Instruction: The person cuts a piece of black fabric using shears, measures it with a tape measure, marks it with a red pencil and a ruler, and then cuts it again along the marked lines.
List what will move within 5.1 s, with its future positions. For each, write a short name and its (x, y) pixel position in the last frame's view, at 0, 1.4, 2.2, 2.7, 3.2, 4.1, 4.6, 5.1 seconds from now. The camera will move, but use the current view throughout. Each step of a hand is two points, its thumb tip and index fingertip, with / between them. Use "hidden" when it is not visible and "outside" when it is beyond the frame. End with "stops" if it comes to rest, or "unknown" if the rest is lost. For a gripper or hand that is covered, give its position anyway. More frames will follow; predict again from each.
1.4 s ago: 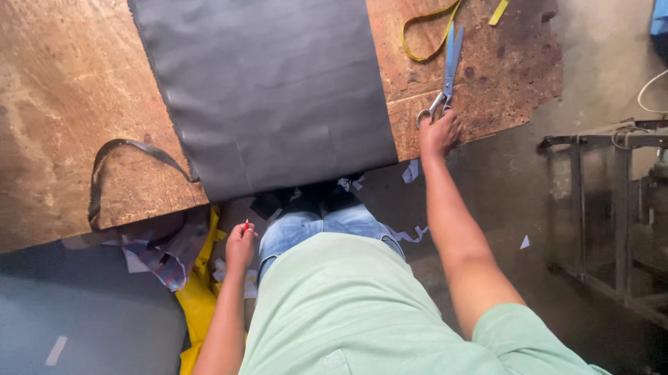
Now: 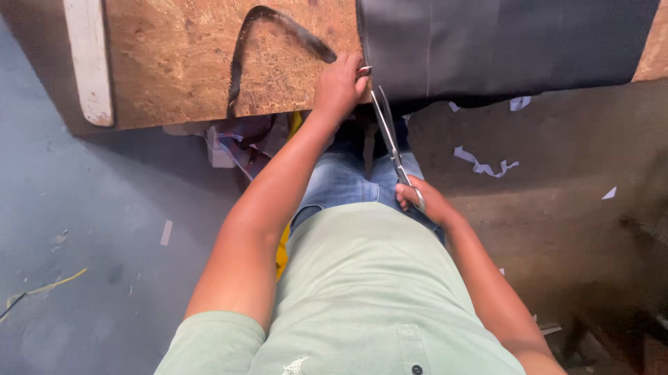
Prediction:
large metal shears: (397, 156) (371, 109) (372, 85) (372, 61) (369, 46) outside outside outside
red pencil: (363, 70) (349, 75) stops
narrow black fabric strip: (261, 12) (360, 85) (359, 87) (357, 71) (355, 60) (355, 71) (355, 59) (355, 51)
left hand: (365, 80)/(359, 66) (362, 76)/(354, 86) (360, 77)/(349, 85) (358, 77)/(350, 85) (355, 78)/(353, 84) (356, 79)/(344, 86) stops
right hand: (396, 187)/(401, 195) (360, 139)/(370, 148) (357, 114)/(372, 126) (357, 86)/(365, 96) (354, 71)/(363, 85) (347, 18)/(365, 36) outside/(366, 5) outside

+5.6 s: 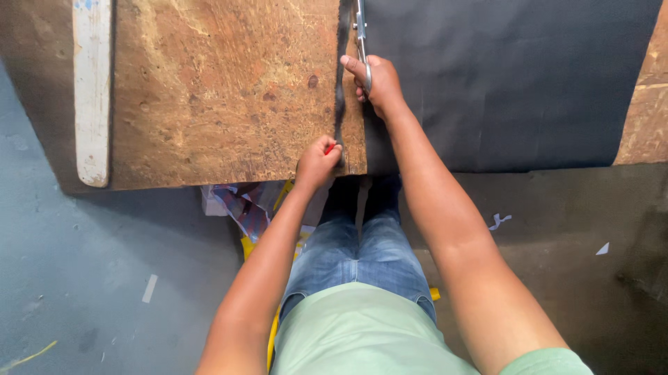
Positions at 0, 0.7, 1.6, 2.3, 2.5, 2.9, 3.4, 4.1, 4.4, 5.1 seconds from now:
large metal shears: (361, 33) (363, 32) outside outside outside outside outside outside outside outside
red pencil: (330, 149) (324, 62) (329, 70) (330, 74) stops
narrow black fabric strip: (339, 109) (337, 28) outside outside outside outside outside outside outside outside
left hand: (338, 147)/(334, 155) (328, 67)/(320, 66) (329, 75)/(323, 77) (329, 79)/(323, 79) stops
right hand: (342, 58)/(365, 73) (345, 61)/(362, 78) (342, 20)/(357, 38) outside outside outside outside outside outside outside

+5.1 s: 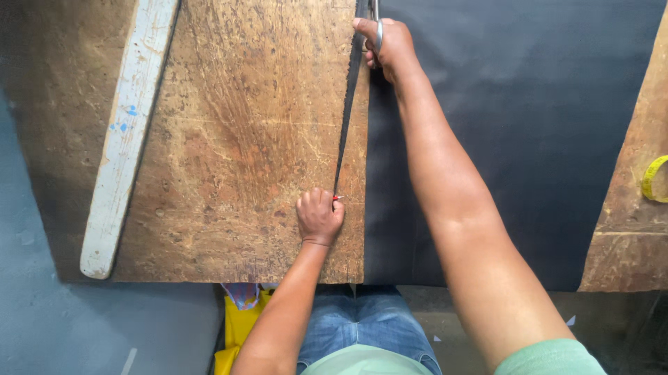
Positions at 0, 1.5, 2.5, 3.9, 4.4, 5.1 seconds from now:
large metal shears: (377, 19) (376, 266) (492, 302) (546, 250) (535, 251) (605, 221)
red pencil: (336, 198) (338, 190) hidden (391, 309) (378, 273) (392, 267)
black fabric sheet: (503, 141) (503, 141) (503, 141) (503, 141) (458, 184) (468, 144)
narrow black fabric strip: (347, 115) (351, 181) (324, 247) stops
left hand: (334, 201)/(328, 202) (338, 195)/(332, 195) (303, 311)/(302, 309) (393, 311)/(386, 293) (379, 275)/(373, 255) (392, 271)/(393, 265)
right hand: (355, 21)/(370, 33) (373, 298)/(388, 301) (464, 320)/(468, 330) (540, 280)/(553, 273) (530, 282)/(545, 276) (575, 245)/(586, 246)

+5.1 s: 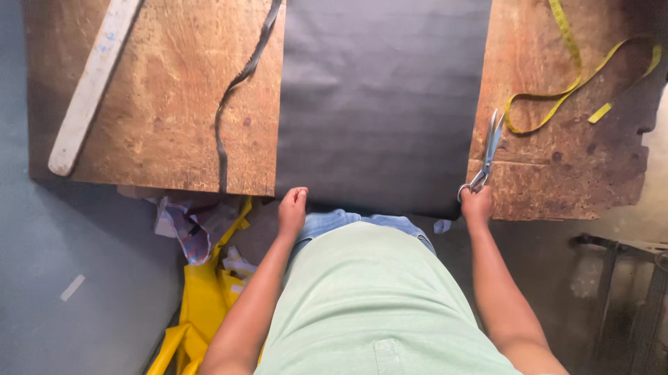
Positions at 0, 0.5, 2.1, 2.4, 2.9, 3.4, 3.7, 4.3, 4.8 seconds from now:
large metal shears: (486, 165) (484, 160) (440, 103) (392, 78) (285, 3) outside outside outside outside
red pencil: (304, 190) (302, 164) hidden (263, 26) stops
black fabric sheet: (381, 106) (380, 92) (390, 47) stops
narrow black fabric strip: (228, 92) (228, 92) hidden (267, 2) outside outside (263, 0) (265, 8) (267, 13)
left hand: (303, 192)/(306, 189) (301, 164)/(305, 162) unknown
right hand: (466, 187)/(477, 190) (463, 187)/(478, 189) (427, 129)/(444, 135) (381, 107)/(387, 114) (278, 27)/(280, 44) (276, 17)/(279, 34) (274, 6)/(280, 24) (274, 9)/(282, 27) outside/(282, 6)

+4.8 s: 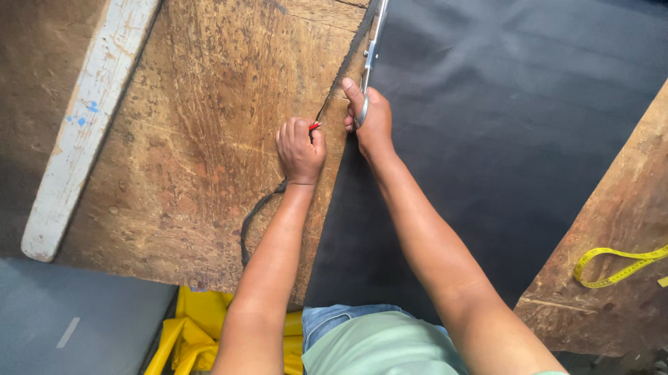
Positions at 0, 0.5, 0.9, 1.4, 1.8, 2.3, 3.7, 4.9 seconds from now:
large metal shears: (371, 55) (375, 38) (377, 42) (509, 213) (578, 246) (584, 269) stops
red pencil: (314, 126) (313, 127) (314, 125) (312, 118) (199, 96) (366, 284) hidden outside
narrow black fabric strip: (325, 104) (325, 103) (326, 103) (319, 93) (257, 90) stops
yellow tape measure: (624, 265) (624, 265) (624, 265) (624, 265) (624, 265) (624, 265) outside (548, 188)
left hand: (313, 126)/(313, 127) (311, 130)/(311, 128) (312, 128)/(312, 126) (312, 120)/(308, 121) (221, 102)/(208, 105) (370, 280)/(380, 269) (409, 349)/(402, 321) (374, 108)/(386, 99)
right hand: (345, 79)/(351, 105) (351, 60)/(360, 83) (354, 67)/(363, 89) (482, 238)/(490, 244) (536, 263)/(551, 272) (517, 301)/(526, 294) (615, 275)/(620, 272) outside

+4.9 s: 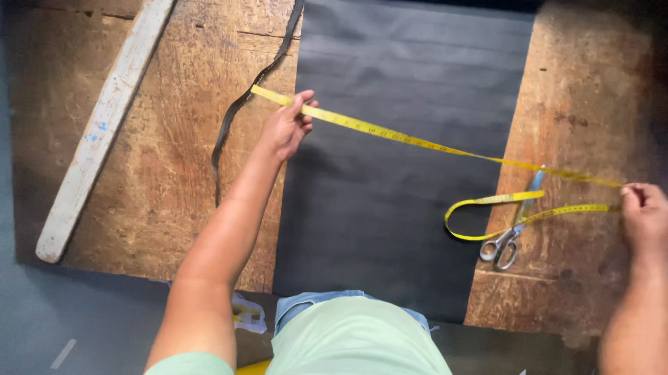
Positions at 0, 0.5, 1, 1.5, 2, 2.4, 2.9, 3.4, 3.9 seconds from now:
red pencil: (624, 187) (533, 105) (440, 22) (448, 16) (446, 17) (446, 14) (448, 16) (452, 16) hidden
yellow tape measure: (459, 152) (458, 10) (436, 2) outside outside outside outside (486, 1) outside
left hand: (301, 97)/(312, 93) (351, 8)/(351, 13) (347, 17)/(336, 4) (350, 21)/outside (348, 19)/outside (349, 17)/outside (350, 19)/outside (342, 20)/outside (341, 17)/outside

